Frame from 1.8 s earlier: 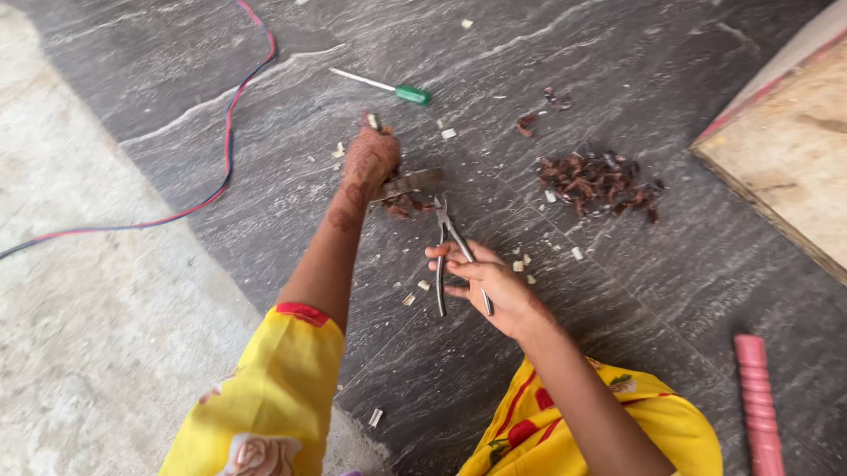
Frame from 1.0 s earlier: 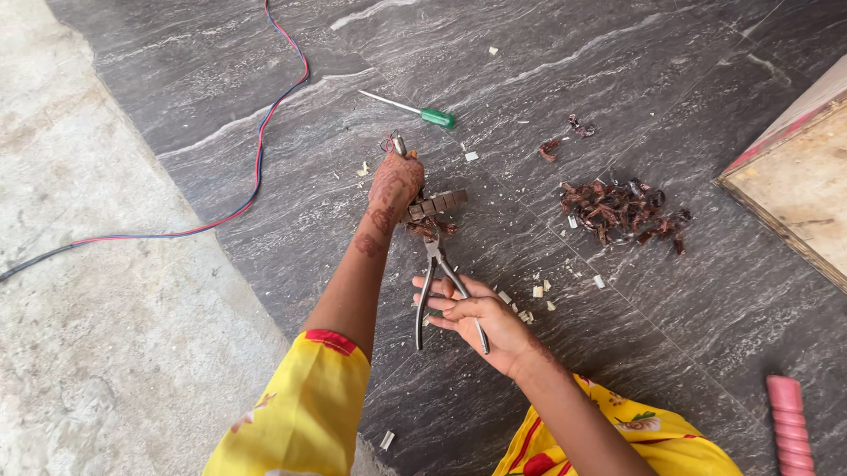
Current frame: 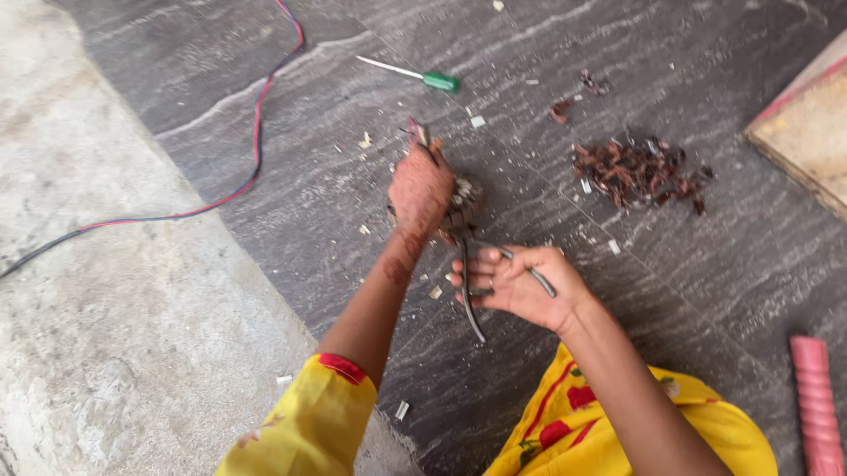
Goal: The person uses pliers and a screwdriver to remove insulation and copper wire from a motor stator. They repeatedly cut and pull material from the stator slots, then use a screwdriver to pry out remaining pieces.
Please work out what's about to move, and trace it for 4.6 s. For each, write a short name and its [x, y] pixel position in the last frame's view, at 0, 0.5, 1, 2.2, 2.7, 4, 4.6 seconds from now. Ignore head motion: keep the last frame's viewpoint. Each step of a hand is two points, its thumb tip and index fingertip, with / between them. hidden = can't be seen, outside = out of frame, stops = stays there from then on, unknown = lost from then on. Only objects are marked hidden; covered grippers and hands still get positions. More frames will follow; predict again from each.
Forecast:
round metal motor stator: [439, 201] [436, 202] [448, 213] [444, 210] [440, 227] [428, 208] [414, 217]
metal pliers: [484, 267] [463, 279] [469, 288] [476, 257] [475, 270] [548, 214] [624, 177]
left hand: [436, 144]/[425, 161] [446, 148]/[429, 161] [456, 166]/[437, 156] [435, 135]/[444, 152] [460, 148]/[456, 173] [438, 119]/[436, 140] [417, 123]/[423, 150]
right hand: [509, 268]/[499, 257] [470, 272]/[465, 271] [476, 264]/[456, 273] [466, 302]/[467, 279] [489, 310]/[481, 286] [547, 204]/[539, 195] [617, 175]/[611, 148]

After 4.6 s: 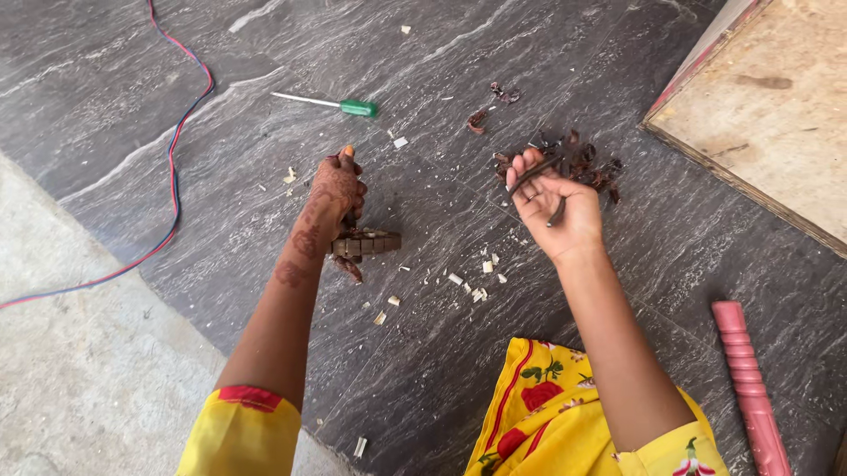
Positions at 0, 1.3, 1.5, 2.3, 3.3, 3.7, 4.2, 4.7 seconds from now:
round metal motor stator: [360, 242] [357, 243] [359, 231] [385, 253] [369, 225] stops
metal pliers: [549, 176] [519, 190] [487, 213] [453, 265] [439, 244] [457, 236] [465, 248] [432, 281]
left hand: [347, 149]/[359, 175] [348, 150]/[358, 177] [335, 141]/[350, 165] [375, 166]/[393, 194] [337, 218]/[341, 209] [362, 217]/[355, 214] [339, 224]/[346, 204] [353, 211]/[352, 206]
right hand: [542, 176]/[533, 151] [520, 192]/[502, 151] [488, 228]/[469, 190] [434, 245]/[432, 250] [433, 266]/[429, 240] [458, 262]/[447, 234] [456, 266]/[440, 239] [436, 306]/[424, 293]

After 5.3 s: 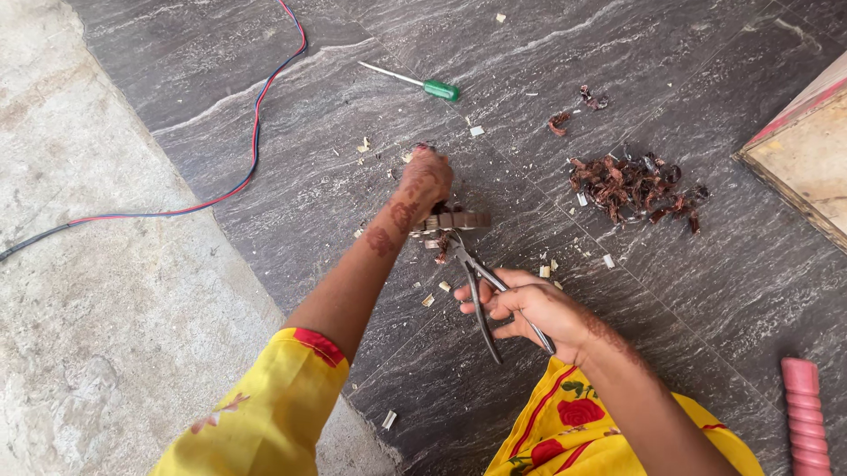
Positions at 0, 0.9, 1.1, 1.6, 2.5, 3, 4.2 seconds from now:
round metal motor stator: [446, 221] [442, 226] [452, 214] [447, 206] [430, 231] [448, 226] [435, 238]
metal pliers: [486, 288] [477, 314] [487, 309] [498, 278] [467, 315] [474, 303] [463, 305]
left hand: [458, 176]/[441, 178] [486, 174]/[481, 183] [500, 197]/[496, 172] [493, 163]/[485, 159] [426, 163]/[409, 159] [427, 157]/[407, 155] [422, 168]/[411, 168]
right hand: [498, 307]/[487, 300] [456, 308]/[462, 320] [462, 302]/[466, 310] [486, 288]/[496, 285] [464, 320]/[450, 292] [487, 303]/[466, 277] [472, 295]/[452, 300]

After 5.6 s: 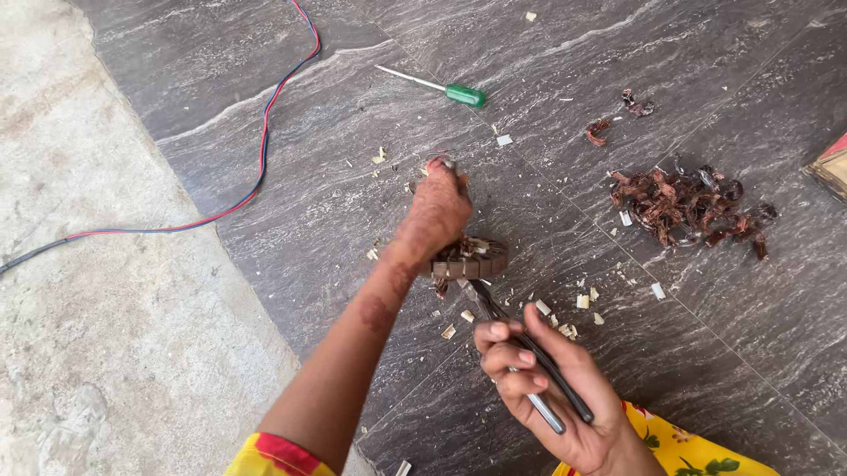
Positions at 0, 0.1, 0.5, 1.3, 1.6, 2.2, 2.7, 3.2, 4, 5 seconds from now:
round metal motor stator: [461, 259] [464, 256] [461, 244] [467, 260] [453, 238] [455, 237] [460, 240] [460, 244] [468, 251] [465, 242]
metal pliers: [510, 344] [510, 343] [481, 333] [500, 365] [481, 364] [484, 329] [499, 326] [511, 351] [501, 356] [508, 341]
left hand: [461, 185]/[446, 176] [465, 197]/[455, 185] [465, 195]/[451, 185] [468, 184]/[458, 193] [473, 178]/[450, 162] [478, 180]/[459, 167] [503, 205]/[484, 182] [518, 235]/[507, 209] [513, 210]/[498, 193] [438, 173]/[450, 197]
right hand: [533, 310]/[512, 329] [527, 307]/[513, 332] [485, 323]/[474, 324] [507, 374]/[490, 356] [505, 379]/[461, 341] [513, 341]/[459, 301] [522, 313]/[477, 288] [525, 335]/[501, 325] [499, 361]/[488, 369] [540, 333]/[518, 350]

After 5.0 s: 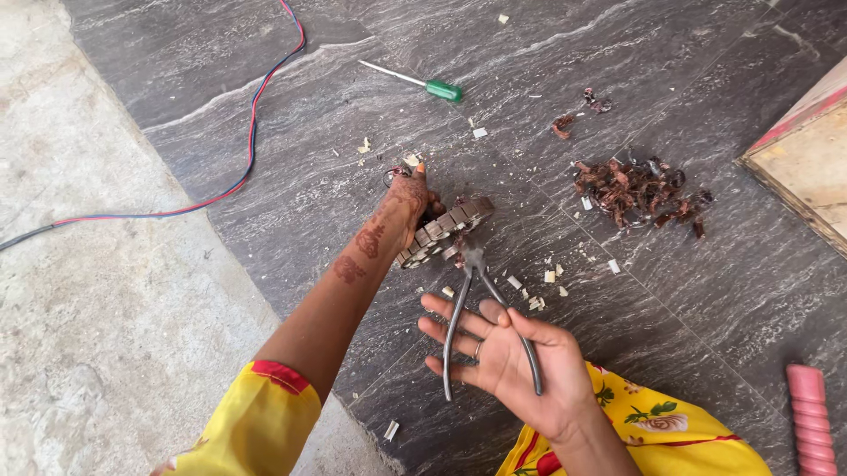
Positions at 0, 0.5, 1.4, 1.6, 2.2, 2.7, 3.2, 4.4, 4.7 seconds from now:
round metal motor stator: [443, 230] [451, 233] [461, 237] [467, 247] [462, 245] [428, 208] [425, 227] [391, 235] [392, 237]
metal pliers: [484, 312] [485, 312] [487, 317] [500, 334] [484, 324] [490, 352] [598, 232] [591, 253] [601, 261]
clump of copper wire: [458, 249] [467, 245] [475, 252] [474, 261] [469, 291] [465, 318] [615, 172] hidden hidden
left hand: [417, 165]/[429, 188] [429, 167]/[431, 184] [450, 167]/[451, 184] [458, 173]/[449, 187] [521, 184]/[516, 200] [480, 143]/[476, 145] [434, 184]/[420, 187] [415, 163]/[411, 177] [414, 164]/[411, 182]
right hand: [512, 304]/[494, 319] [510, 306]/[490, 319] [522, 307]/[506, 315] [510, 308]/[499, 319] [485, 363]/[483, 330] [505, 389]/[496, 347] [569, 244]/[574, 238] [593, 258]/[597, 242] [594, 266]/[616, 249]

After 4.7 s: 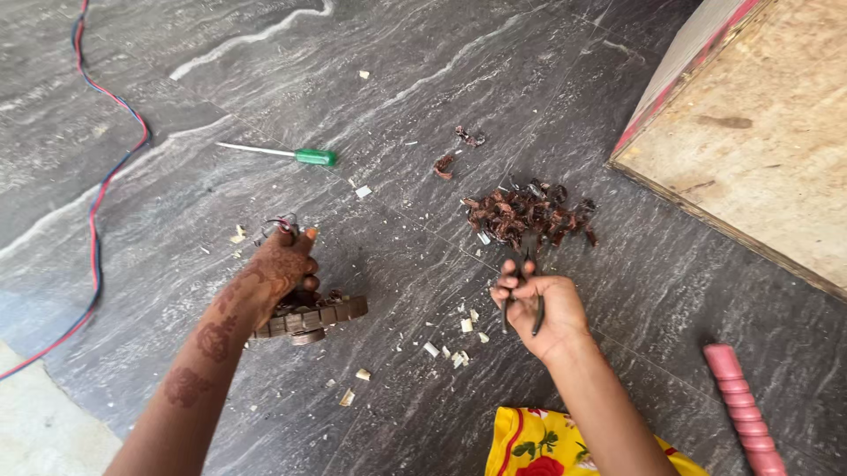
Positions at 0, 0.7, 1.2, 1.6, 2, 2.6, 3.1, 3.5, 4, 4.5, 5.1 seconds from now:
round metal motor stator: [307, 315] [326, 326] [338, 326] [339, 311] [342, 309] [348, 303] [352, 309] [379, 321] [359, 283] [377, 279] [385, 294]
metal pliers: [521, 284] [514, 296] [506, 295] [510, 260] [486, 276] [414, 282] [410, 268] [419, 256] [421, 353] [411, 365] [459, 365]
left hand: [312, 232]/[315, 251] [340, 240]/[315, 239] [341, 248]/[320, 252] [336, 242]/[324, 250] [349, 257]/[343, 249] [338, 238]/[337, 248] [341, 235]/[346, 245] [368, 284]/[369, 282] [345, 249]/[337, 244] [366, 250]/[360, 247] [357, 215]/[366, 246]
right hand: [516, 290]/[531, 269] [506, 299]/[510, 278] [498, 302]/[496, 280] [492, 296]/[485, 272] [478, 303]/[466, 286] [385, 325]/[396, 294] [381, 310]/[394, 290] [397, 302]/[408, 271] [432, 386]/[401, 347] [413, 375]/[382, 352] [451, 336]/[420, 364]

